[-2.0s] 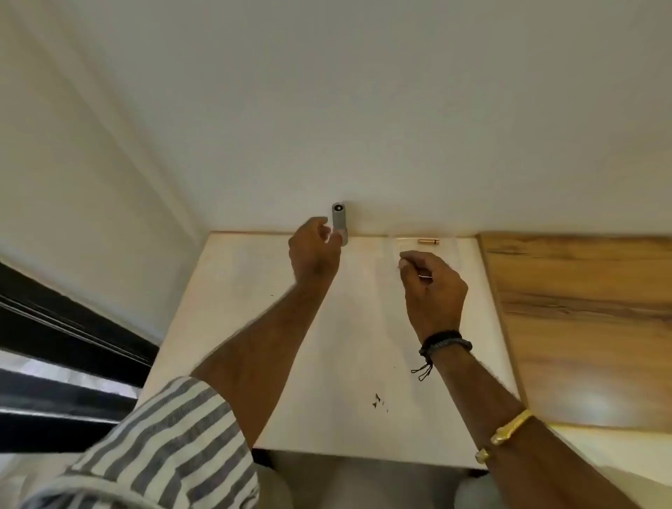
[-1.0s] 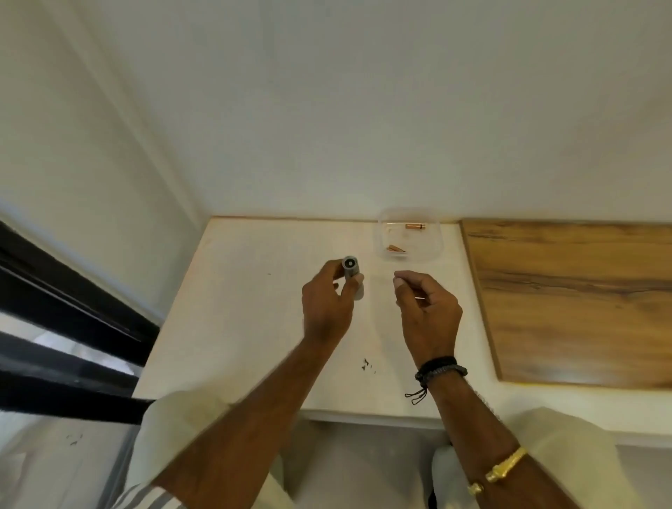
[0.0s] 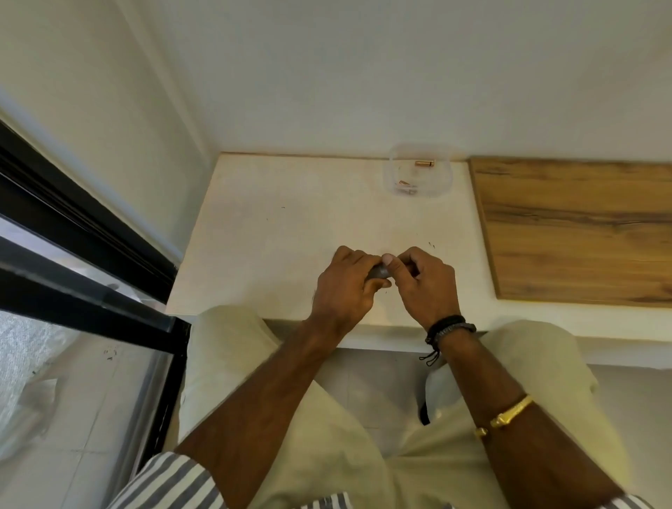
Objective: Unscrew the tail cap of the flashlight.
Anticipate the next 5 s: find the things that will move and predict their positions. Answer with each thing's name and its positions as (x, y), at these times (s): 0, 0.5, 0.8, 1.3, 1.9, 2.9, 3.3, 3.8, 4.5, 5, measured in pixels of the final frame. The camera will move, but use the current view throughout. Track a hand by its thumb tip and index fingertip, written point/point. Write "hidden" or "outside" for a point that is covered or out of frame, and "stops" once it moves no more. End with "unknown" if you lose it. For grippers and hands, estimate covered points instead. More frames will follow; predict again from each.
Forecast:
flashlight tail cap: (388, 270) (387, 273) (390, 272) (390, 274) (391, 274) (389, 275) (389, 275) (388, 277) (424, 258) (424, 260)
left hand: (385, 277)/(380, 264) (382, 278)/(377, 267) (379, 278)/(374, 263) (380, 281)/(374, 265) (381, 282)/(376, 267) (380, 282)/(374, 268) (381, 282)/(375, 269) (382, 283)/(378, 270) (374, 274)/(371, 260) (371, 267)/(371, 263)
right hand: (389, 254)/(395, 267) (388, 260)/(392, 268) (395, 280)/(384, 261) (397, 282)/(384, 267) (389, 281)/(385, 259) (389, 279)/(384, 261) (388, 273)/(388, 262) (387, 271)/(389, 266) (422, 258)/(427, 250) (422, 263)/(429, 260)

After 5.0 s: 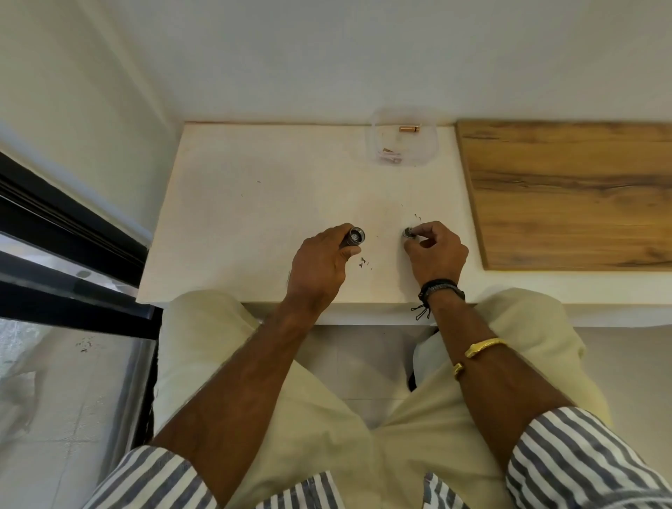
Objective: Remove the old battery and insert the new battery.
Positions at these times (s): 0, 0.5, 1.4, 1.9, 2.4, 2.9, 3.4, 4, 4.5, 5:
grey metal flashlight body: (351, 239) (358, 244) (334, 220) stops
black battery holder: hidden hidden (389, 232) (389, 229) (387, 230) (364, 244) (359, 254) (363, 250) (360, 246) (349, 253)
left hand: (354, 242)/(354, 237) (356, 250)/(364, 232) (335, 226)/(337, 213) (336, 226)/(332, 209) (340, 224)/(321, 193) (352, 244)/(352, 227) (350, 257)/(354, 243) (360, 252)/(361, 239) (360, 248)/(357, 234) (339, 253)/(349, 239)
right hand: (407, 235)/(414, 231) (387, 240)/(384, 235) (395, 231)/(393, 227) (396, 233)/(392, 227) (395, 232)/(390, 227) (375, 244)/(371, 238) (365, 255)/(365, 252) (373, 247)/(370, 245) (376, 247)/(376, 244) (427, 235)/(429, 223)

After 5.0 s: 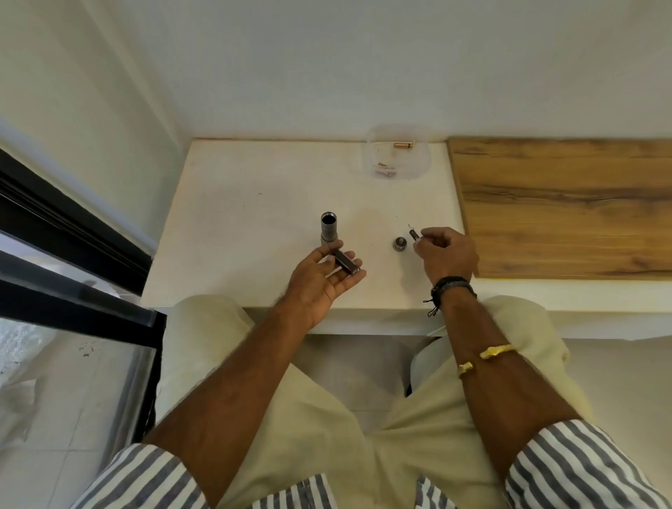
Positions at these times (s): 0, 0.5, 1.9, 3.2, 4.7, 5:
black battery holder: (344, 261) (356, 264) (361, 271) (357, 265) (350, 278) (349, 272)
copper-colored battery: hidden (356, 263) (366, 266) (417, 247) hidden hidden
left hand: (335, 261)/(344, 248) (351, 260)/(361, 250) (357, 271)/(357, 254) (348, 261)/(360, 248) (346, 266)/(350, 262) (343, 263)/(346, 259)
right hand: (419, 245)/(422, 233) (412, 248)/(416, 239) (370, 272)/(365, 265) (416, 247)/(420, 246) (360, 281)/(349, 269) (363, 273)/(350, 273)

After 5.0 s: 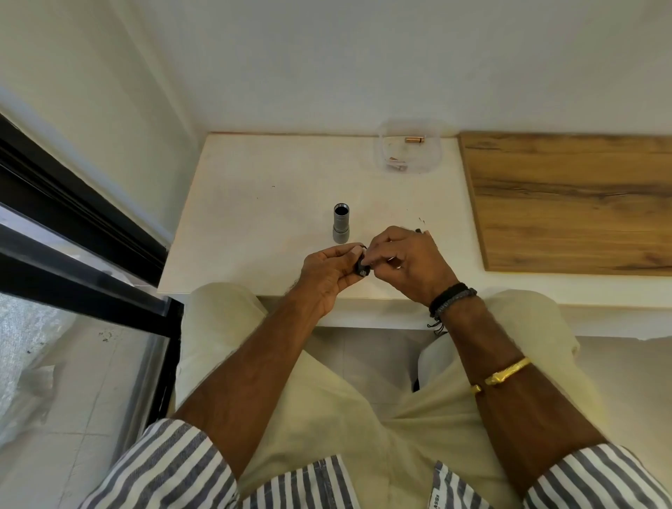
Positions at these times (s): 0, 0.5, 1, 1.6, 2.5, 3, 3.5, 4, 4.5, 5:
black battery holder: (362, 262) (365, 255) (367, 252) (372, 251) (373, 250) (370, 246) (370, 249) (367, 252) (365, 256) (372, 251)
grey and orange battery: (370, 261) (414, 220) (437, 237) stops
copper-colored battery: hidden hidden hidden hidden hidden (400, 140) (383, 238) (377, 253) stops
left hand: (357, 252)/(359, 249) (358, 250)/(359, 245) (358, 247)/(364, 241) (363, 245)/(371, 239) (362, 242)/(370, 238) (361, 239)/(368, 234) (362, 243)/(368, 234) (360, 245)/(365, 237) (358, 249)/(363, 242) (364, 243)/(371, 240)
right hand: (377, 263)/(365, 261) (415, 228)/(419, 221) (437, 239)/(440, 237) (421, 186)/(418, 180) (397, 154)/(389, 158) (402, 148)/(397, 139) (389, 236)/(385, 231) (389, 255)/(377, 248) (382, 260)/(375, 255) (394, 230)/(392, 221)

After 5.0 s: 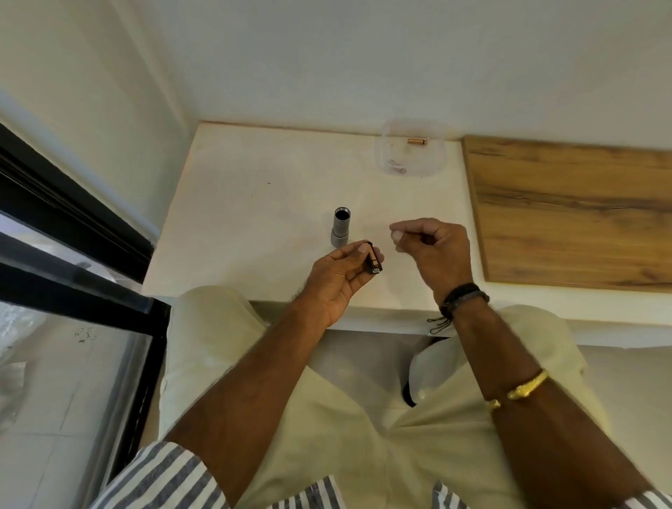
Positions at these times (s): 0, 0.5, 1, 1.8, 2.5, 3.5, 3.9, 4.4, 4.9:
copper-colored battery: (396, 165) (396, 165) (394, 184) (389, 227) (380, 257) (373, 266) (377, 264) hidden hidden
copper-colored battery: (417, 141) (417, 141) (417, 141) (417, 141) (417, 141) (417, 141) (417, 141) (417, 141) (412, 163)
right hand: (396, 237)/(395, 228) (410, 149)/(410, 146) (396, 153)/(398, 151) (381, 245)/(388, 219) (398, 249)/(383, 247) (378, 259)/(372, 250) (391, 244)/(390, 238) (421, 151)/(421, 147) (423, 144)/(417, 138)

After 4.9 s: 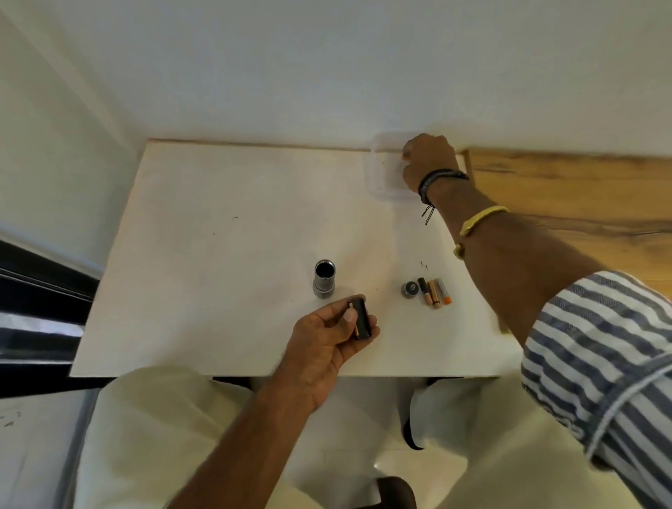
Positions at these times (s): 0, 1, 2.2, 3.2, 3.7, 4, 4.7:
grey metal flashlight body: (324, 278) (324, 278) (324, 278) (324, 278) (317, 278) (311, 287) (330, 324)
black battery holder: (360, 318) (358, 321) (355, 343) (364, 331) (373, 321) (382, 315) (373, 325)
copper-colored battery: (407, 197) (396, 289) (361, 349) hidden hidden hidden hidden
left hand: (354, 314)/(362, 303) (349, 322)/(356, 301) (349, 340)/(354, 320) (324, 307)/(320, 305) (323, 287)/(308, 264) (320, 294)/(308, 274) (335, 337)/(333, 308)
right hand: (417, 164)/(409, 155) (399, 297)/(393, 274) (365, 335)/(364, 323) (367, 324)/(375, 309) (377, 319)/(383, 302) (389, 312)/(387, 289) (383, 327)/(384, 306)

